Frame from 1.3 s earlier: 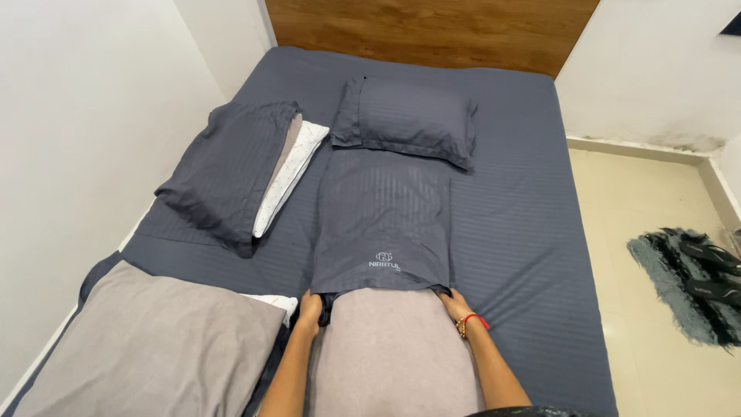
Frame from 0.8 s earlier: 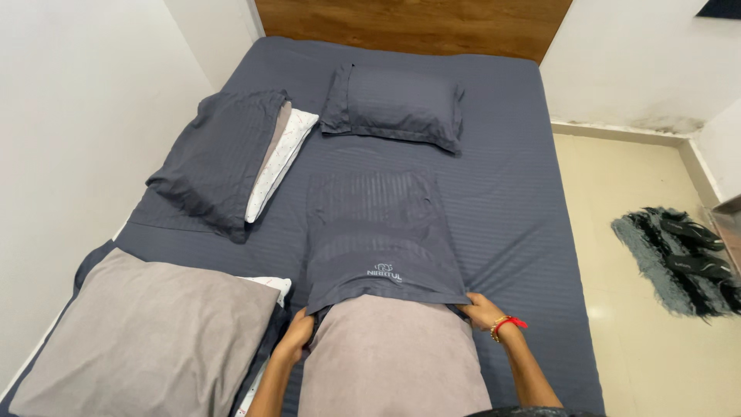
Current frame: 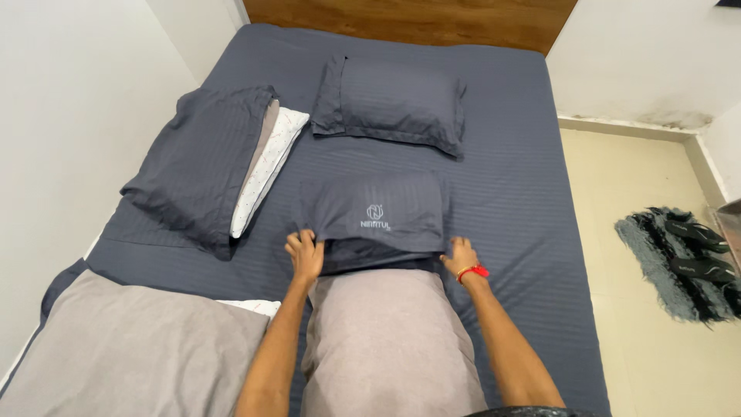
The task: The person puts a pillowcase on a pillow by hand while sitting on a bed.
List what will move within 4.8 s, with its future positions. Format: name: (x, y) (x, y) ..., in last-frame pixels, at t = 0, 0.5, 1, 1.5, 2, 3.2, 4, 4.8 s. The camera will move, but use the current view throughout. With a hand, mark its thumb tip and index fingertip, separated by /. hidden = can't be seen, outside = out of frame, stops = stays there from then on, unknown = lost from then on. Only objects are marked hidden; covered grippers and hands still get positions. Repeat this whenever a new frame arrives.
dark gray pillowcase with white logo: (375, 220) (369, 221) (371, 216) (367, 221) (369, 227) (369, 222) (374, 240) (375, 242)
beige pillow: (388, 345) (388, 333) (393, 325) (391, 345) stops
left hand: (322, 236)/(311, 231) (331, 239)/(325, 233) (331, 247)/(326, 241) (352, 278)/(344, 273) (338, 294)/(331, 298) (390, 254)/(394, 241) (349, 283)/(352, 280) (323, 310)/(310, 299)
right hand: (441, 255)/(452, 236) (329, 291)/(355, 280) (350, 280)/(374, 263) (352, 273)/(369, 245) (434, 245)/(432, 236) (444, 251)/(442, 242) (437, 307)/(440, 303) (436, 315)/(434, 312)

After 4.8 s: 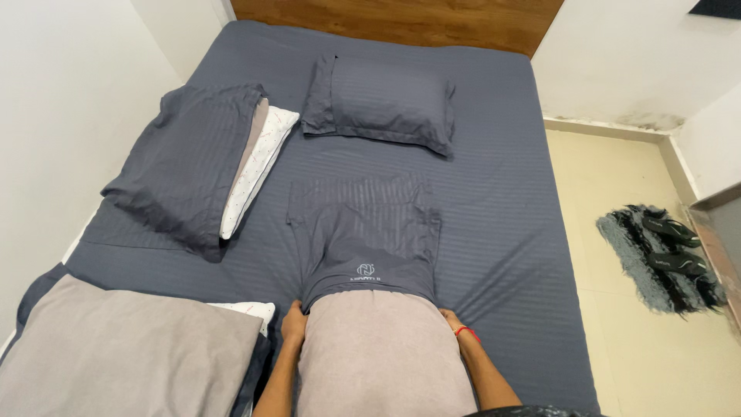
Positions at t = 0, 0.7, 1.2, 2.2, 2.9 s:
dark gray pillowcase with white logo: (365, 240) (369, 250) (368, 262) (370, 267) (361, 292)
left hand: (313, 309)/(300, 298) (309, 312)/(310, 307) (306, 343)/(305, 337) (320, 349)/(324, 330) (348, 378)/(342, 369)
right hand: (426, 311)/(424, 309) (449, 305)/(447, 291) (450, 323)/(451, 310) (435, 326)/(431, 317) (396, 325)/(399, 318)

